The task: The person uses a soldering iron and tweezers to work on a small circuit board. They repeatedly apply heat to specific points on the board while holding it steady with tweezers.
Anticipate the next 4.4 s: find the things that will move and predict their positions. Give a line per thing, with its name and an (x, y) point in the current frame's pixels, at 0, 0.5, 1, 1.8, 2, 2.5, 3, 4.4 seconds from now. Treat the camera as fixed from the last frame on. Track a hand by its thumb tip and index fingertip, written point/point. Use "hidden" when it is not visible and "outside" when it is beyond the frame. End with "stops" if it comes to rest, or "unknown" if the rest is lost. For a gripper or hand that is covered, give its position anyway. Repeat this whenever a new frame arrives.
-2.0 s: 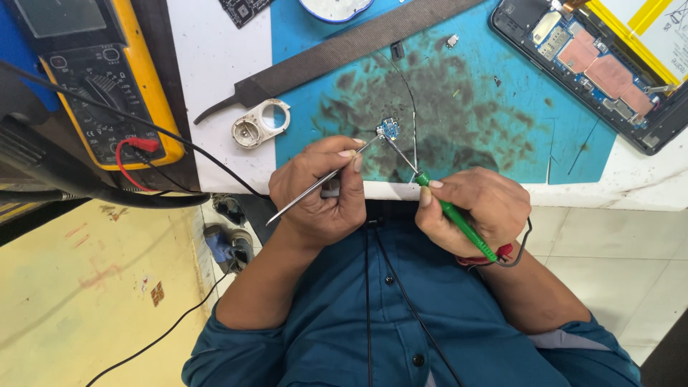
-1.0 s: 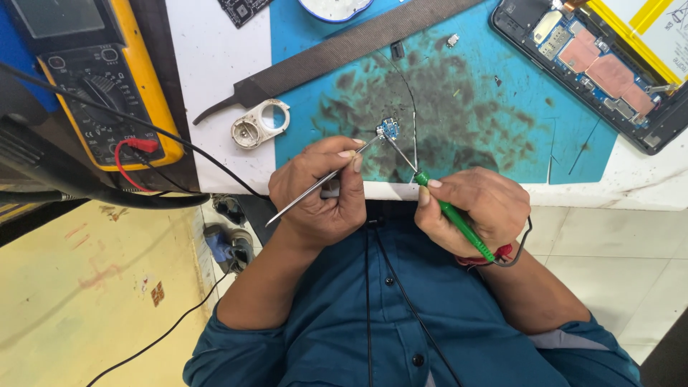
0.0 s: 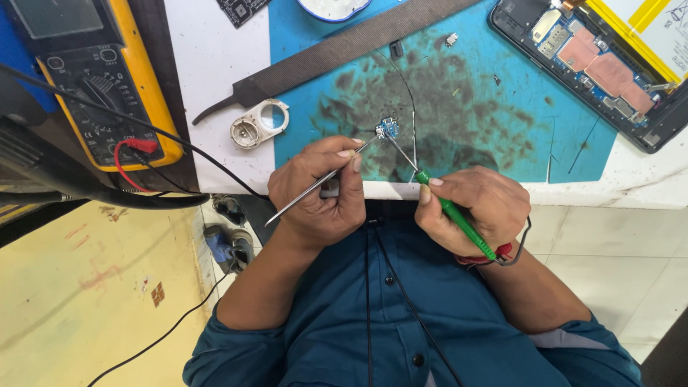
green-handled soldering iron: (441, 198) (440, 198) (439, 197) (438, 195) (437, 194) (449, 182) stops
metal tweezers: (321, 181) (321, 182) (321, 182) (321, 181) (321, 181) (301, 172) (259, 70) (260, 67)
left hand: (359, 154)/(339, 155) (360, 155)/(341, 155) (359, 154)/(339, 155) (359, 154)/(339, 155) (359, 155)/(340, 156) (342, 155)/(319, 146) (300, 45)/(285, 38) (301, 39)/(283, 33)
right hand: (423, 183)/(437, 182) (422, 184)/(437, 181) (422, 183)/(434, 183) (421, 183)/(435, 180) (422, 184)/(434, 179) (436, 177)/(453, 169) (432, 175)/(447, 167) (430, 175)/(445, 166)

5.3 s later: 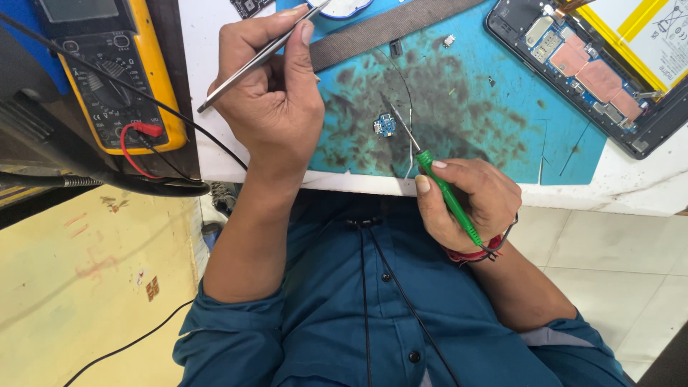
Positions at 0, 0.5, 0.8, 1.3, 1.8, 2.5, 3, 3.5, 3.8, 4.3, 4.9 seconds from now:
green-handled soldering iron: (436, 177) (447, 173) (445, 187) (441, 190) stops
metal tweezers: (264, 55) (298, 142) (338, 188) (345, 193) stops
left hand: (305, 28)/(292, 21) (344, 107)/(325, 99) (371, 159)/(357, 159) (373, 160)/(362, 157) (368, 164)/(357, 161) stops
right hand: (422, 173)/(436, 165) (431, 169)/(448, 161) (430, 174)/(446, 174) (426, 178)/(439, 176) (423, 177)/(438, 177) stops

